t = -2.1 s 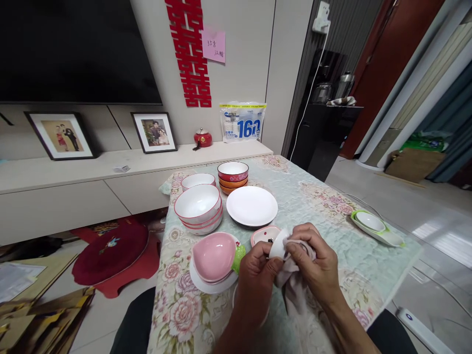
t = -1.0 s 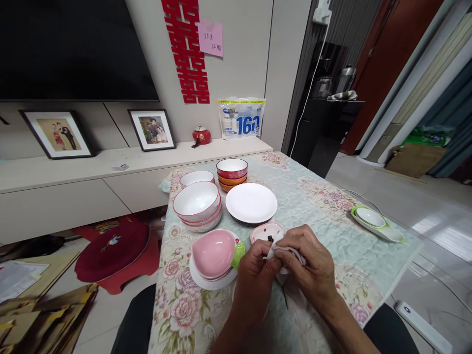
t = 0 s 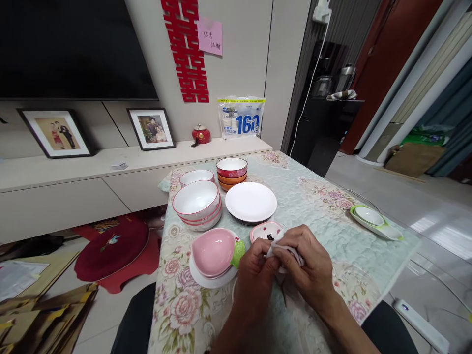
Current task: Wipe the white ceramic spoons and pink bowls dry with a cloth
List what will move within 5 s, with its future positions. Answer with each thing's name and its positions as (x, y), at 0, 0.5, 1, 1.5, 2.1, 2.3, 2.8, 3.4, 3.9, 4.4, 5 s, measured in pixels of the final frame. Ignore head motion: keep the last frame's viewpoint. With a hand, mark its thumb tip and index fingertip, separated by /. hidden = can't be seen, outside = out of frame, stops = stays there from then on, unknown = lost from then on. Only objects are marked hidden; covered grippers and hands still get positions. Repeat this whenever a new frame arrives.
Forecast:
small white ceramic dish: (271, 251) (271, 253) (273, 254) (281, 243) (273, 243) (279, 243) (280, 247) (286, 249) (283, 247) (278, 250) (281, 248)
pale pink cloth: (288, 265) (288, 267) (287, 267) (296, 273) (289, 276) (293, 278) (294, 279) (296, 277) (295, 278) stops
right hand: (280, 243)/(278, 246) (278, 245)/(277, 247) (281, 244)/(278, 246) (294, 223)/(289, 229) (279, 244)/(277, 247) (287, 231)/(289, 234) (286, 233)/(287, 237) (293, 224)/(292, 230) (295, 228)/(291, 233) (284, 241)/(275, 238) (288, 235)/(279, 232)

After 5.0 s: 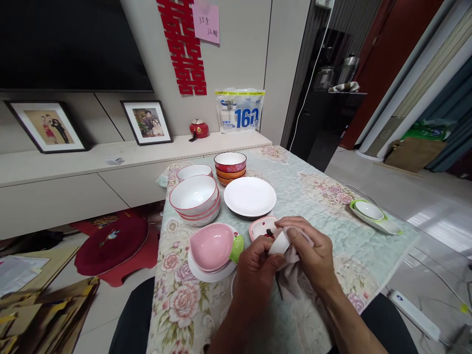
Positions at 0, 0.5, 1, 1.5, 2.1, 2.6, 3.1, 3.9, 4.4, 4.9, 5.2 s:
small white ceramic dish: (280, 243) (283, 243) (285, 240) (280, 242) (279, 240) (278, 239) (279, 237) (272, 232) stops
pale pink cloth: (291, 272) (292, 273) (294, 272) (290, 276) (289, 287) (287, 277) (289, 275) (285, 284) (285, 276) (288, 271) (286, 276)
left hand: (286, 253)/(285, 259) (283, 250)/(283, 246) (284, 252)/(282, 251) (282, 250)/(279, 250) (282, 251)/(286, 252) (282, 249)/(280, 247) (283, 250)/(279, 247) (277, 244)/(272, 238) stops
right hand: (287, 229)/(278, 227) (289, 230)/(282, 230) (292, 223)/(281, 220) (287, 231)/(276, 224) (278, 243)/(265, 236) (285, 232)/(274, 222) (289, 227)/(276, 216) (280, 242)/(272, 241) (282, 236)/(278, 236) (286, 230)/(283, 231) (282, 237)/(277, 237)

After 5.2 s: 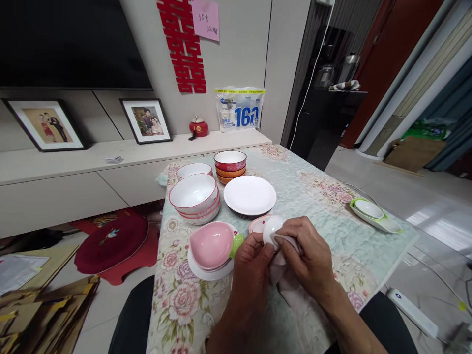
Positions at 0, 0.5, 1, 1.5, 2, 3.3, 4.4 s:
small white ceramic dish: (273, 231) (278, 234) (271, 233) (277, 244) (275, 249) (269, 236) (269, 243)
pale pink cloth: (287, 274) (301, 269) (292, 272) (298, 271) (291, 278) (288, 280) (286, 283)
left hand: (278, 244)/(274, 237) (273, 238)/(273, 228) (267, 231)/(279, 222) (269, 234)/(281, 229) unknown
right hand: (282, 236)/(278, 236) (294, 221)/(290, 222) (282, 240)/(279, 239) (287, 235)/(290, 233) (276, 234)/(281, 236) (276, 252)/(274, 255) (276, 258)/(274, 258)

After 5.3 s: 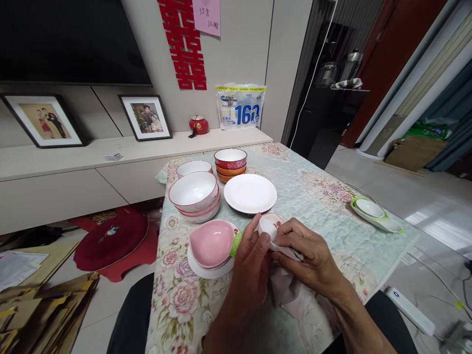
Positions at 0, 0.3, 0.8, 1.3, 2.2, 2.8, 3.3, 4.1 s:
small white ceramic dish: (268, 233) (270, 241) (268, 240) (279, 250) (278, 242) (279, 245) (269, 237) (283, 260)
pale pink cloth: (285, 281) (285, 282) (287, 285) (294, 280) (295, 277) (290, 278) (291, 280) (294, 273)
left hand: (268, 231)/(268, 215) (259, 226)/(279, 222) unknown
right hand: (274, 251)/(273, 251) (274, 256)/(273, 256) (276, 263)/(269, 262) (285, 235)/(278, 235) (286, 229)/(285, 230) (286, 237)/(279, 236) (277, 250)/(276, 255) (292, 237)/(276, 231)

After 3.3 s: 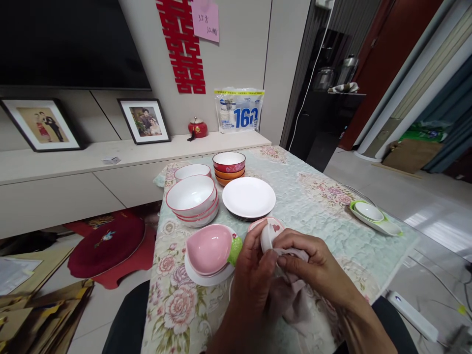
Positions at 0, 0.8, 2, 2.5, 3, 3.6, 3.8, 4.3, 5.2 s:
small white ceramic dish: (268, 243) (282, 267) (273, 250) (277, 253) (279, 251) (280, 252) (272, 246) (266, 242) (350, 209)
pale pink cloth: (290, 288) (294, 281) (290, 281) (293, 282) (297, 285) (296, 292) (300, 274) (306, 265) (311, 256)
left hand: (275, 247)/(270, 223) (282, 254)/(291, 259) (270, 249)/(277, 240) (271, 253)/(280, 245) (270, 253)/(276, 241) (268, 254)/(274, 251) (263, 244)/(266, 248) (267, 240)/(267, 236) (264, 239)/(266, 229)
right hand: (276, 257)/(274, 262) (291, 243)/(275, 237) (278, 237)/(277, 246) (288, 238)/(280, 235) (291, 241)/(281, 237) (275, 262)/(274, 270) (296, 225)/(299, 238) (301, 226)/(292, 219) (355, 215)/(350, 216)

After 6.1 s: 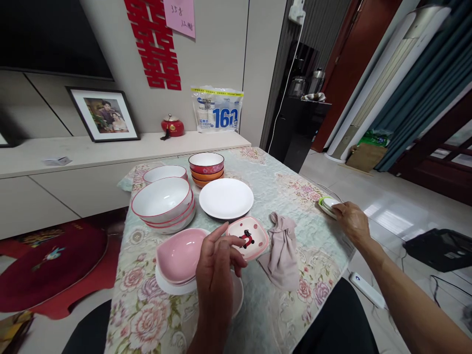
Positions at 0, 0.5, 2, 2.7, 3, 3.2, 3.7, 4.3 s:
small white ceramic dish: (234, 293) (234, 293) (250, 244) (246, 239) (248, 237) (248, 237) (245, 235) (241, 237)
pale pink cloth: (282, 252) (282, 252) (279, 256) (273, 253) (265, 273) (264, 273) (259, 276) (260, 278)
left hand: (226, 238)/(227, 228) (203, 238)/(211, 226) (232, 230)/(251, 223) (233, 234)/(243, 220) (247, 240)/(247, 222) (254, 249)/(246, 224) (242, 242)/(239, 220) (246, 241)/(238, 219)
right hand: (334, 208)/(332, 210) (257, 263)/(258, 274) (267, 219)/(268, 228) (277, 230)/(271, 220) (259, 238)/(248, 235) (255, 242)/(247, 243) (246, 259)/(240, 255) (248, 253)/(243, 248)

